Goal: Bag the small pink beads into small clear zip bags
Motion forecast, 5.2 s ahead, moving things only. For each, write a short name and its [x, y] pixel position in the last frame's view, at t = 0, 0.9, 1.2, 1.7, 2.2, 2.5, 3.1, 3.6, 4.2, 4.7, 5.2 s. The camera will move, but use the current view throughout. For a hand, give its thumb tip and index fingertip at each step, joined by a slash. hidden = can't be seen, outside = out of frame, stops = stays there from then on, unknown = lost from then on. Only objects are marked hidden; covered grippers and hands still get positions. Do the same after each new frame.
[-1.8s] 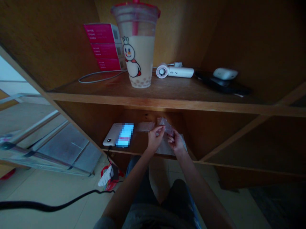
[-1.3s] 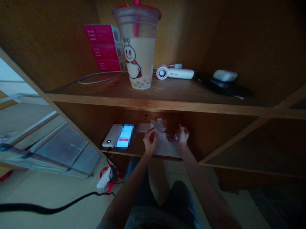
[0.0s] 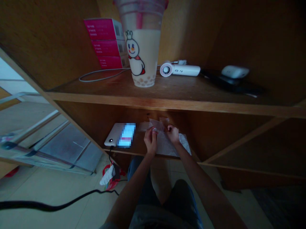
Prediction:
small clear zip bag: [157, 125] [157, 125] [156, 125] [147, 125] [143, 126] [146, 125] [147, 126] [149, 126] hidden hidden hidden
left hand: [153, 132]/[155, 128] [153, 131]/[155, 128] [154, 131]/[153, 128] [146, 129]/[143, 125] [142, 129]/[139, 126] [146, 128]/[142, 124] [146, 129]/[142, 123] [147, 128]/[145, 124] [153, 131]/[154, 128] [160, 126]/[160, 125] [168, 123]/[168, 124]
right hand: [167, 129]/[169, 131] [167, 127]/[168, 132] [167, 127]/[169, 132] [170, 125]/[170, 129] [166, 126]/[165, 125] [165, 126]/[166, 124] [166, 126]/[165, 126] [168, 119]/[167, 120] [167, 126]/[166, 125] [172, 120]/[172, 120] [170, 124]/[167, 123]

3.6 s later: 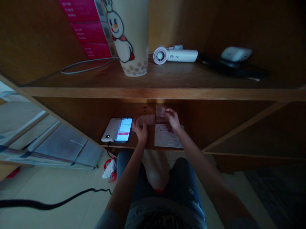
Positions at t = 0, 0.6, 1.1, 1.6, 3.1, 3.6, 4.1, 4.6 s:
small clear zip bag: [162, 113] [158, 120] [162, 117] [164, 115] [167, 117] [168, 119] [166, 116] [168, 118]
left hand: [144, 121]/[141, 117] [151, 124]/[151, 121] [157, 118]/[157, 118] [165, 115]/[165, 116] [163, 119]/[164, 117] [166, 118]/[166, 119] [158, 118]/[159, 116] [162, 122]/[159, 120]
right hand: [165, 111]/[164, 112] [164, 118]/[163, 117] [169, 112]/[169, 112] [167, 116]/[164, 115] [167, 117]/[170, 119] [173, 116]/[174, 117] [176, 116]/[173, 115] [177, 118]/[176, 115]

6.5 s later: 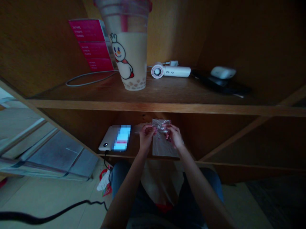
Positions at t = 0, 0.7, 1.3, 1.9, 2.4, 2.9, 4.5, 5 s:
small clear zip bag: [162, 126] [163, 123] [165, 123] [165, 123] [164, 124] [157, 120] [146, 127] [145, 127]
left hand: [155, 128]/[153, 127] [157, 129]/[158, 125] [162, 131]/[164, 124] [164, 132]/[163, 123] [164, 133]/[165, 125] [155, 128]/[151, 120] [148, 134]/[140, 127] [148, 134]/[139, 127]

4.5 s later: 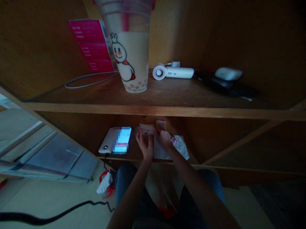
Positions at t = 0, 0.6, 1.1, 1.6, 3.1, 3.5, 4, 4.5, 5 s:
small clear zip bag: [161, 125] [161, 125] [161, 125] [161, 125] hidden [161, 125] [164, 123] [162, 127] [163, 132]
left hand: [149, 137]/[141, 129] [149, 137]/[140, 130] [147, 136]/[137, 130] [144, 136]/[138, 132] [145, 139]/[146, 139] [162, 142]/[164, 140] [167, 138]/[164, 129] [160, 132]/[161, 130] [157, 132]/[156, 128]

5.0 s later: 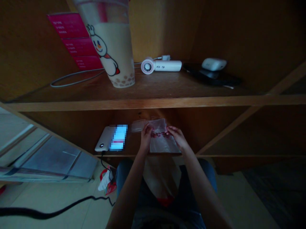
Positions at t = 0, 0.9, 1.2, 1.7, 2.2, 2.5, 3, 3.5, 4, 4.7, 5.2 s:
small clear zip bag: [158, 126] [163, 126] [164, 127] [161, 131] [164, 130] [163, 133] [161, 128] [162, 132] [160, 130] [160, 130] [159, 128]
left hand: [152, 127]/[151, 123] [164, 126]/[163, 131] [164, 128]/[164, 132] [162, 134]/[162, 136] [161, 134]/[159, 136] [162, 137]/[161, 140] [163, 138]/[165, 137] [156, 133]/[155, 130] [151, 131]/[152, 130] [157, 138]/[155, 130] [154, 128]/[153, 122]
right hand: [168, 128]/[166, 129] [165, 129]/[164, 132] [165, 130]/[164, 132] [164, 133]/[163, 135] [171, 132]/[171, 133] [168, 138]/[163, 136] [161, 131]/[159, 133] [171, 127]/[164, 130] [170, 129]/[164, 128] [166, 130]/[163, 132] [165, 129]/[162, 134]

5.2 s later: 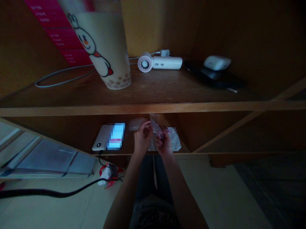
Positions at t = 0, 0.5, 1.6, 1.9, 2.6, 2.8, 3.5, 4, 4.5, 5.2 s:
small clear zip bag: [157, 128] [155, 127] [152, 121] [150, 121] [149, 121] [149, 121] [135, 121] [135, 123] [137, 124] [137, 124]
small clear zip bag: hidden hidden hidden hidden hidden hidden hidden [154, 122] [159, 120] [161, 130]
left hand: [151, 128]/[151, 122] [150, 127]/[149, 122] [155, 125]/[151, 118] [150, 124]/[147, 118] [148, 123]/[145, 118] [148, 124]/[145, 118] [131, 123]/[130, 122] [131, 126]/[128, 123] [137, 126]/[136, 123] [155, 131]/[155, 132]
right hand: [163, 129]/[160, 133] [163, 129]/[161, 134] [163, 118]/[161, 126] [155, 120]/[151, 125] [152, 121]/[151, 124] [152, 121]/[151, 124] [165, 118]/[159, 121] [154, 124]/[155, 122] [164, 119]/[162, 119] [171, 130]/[171, 128]

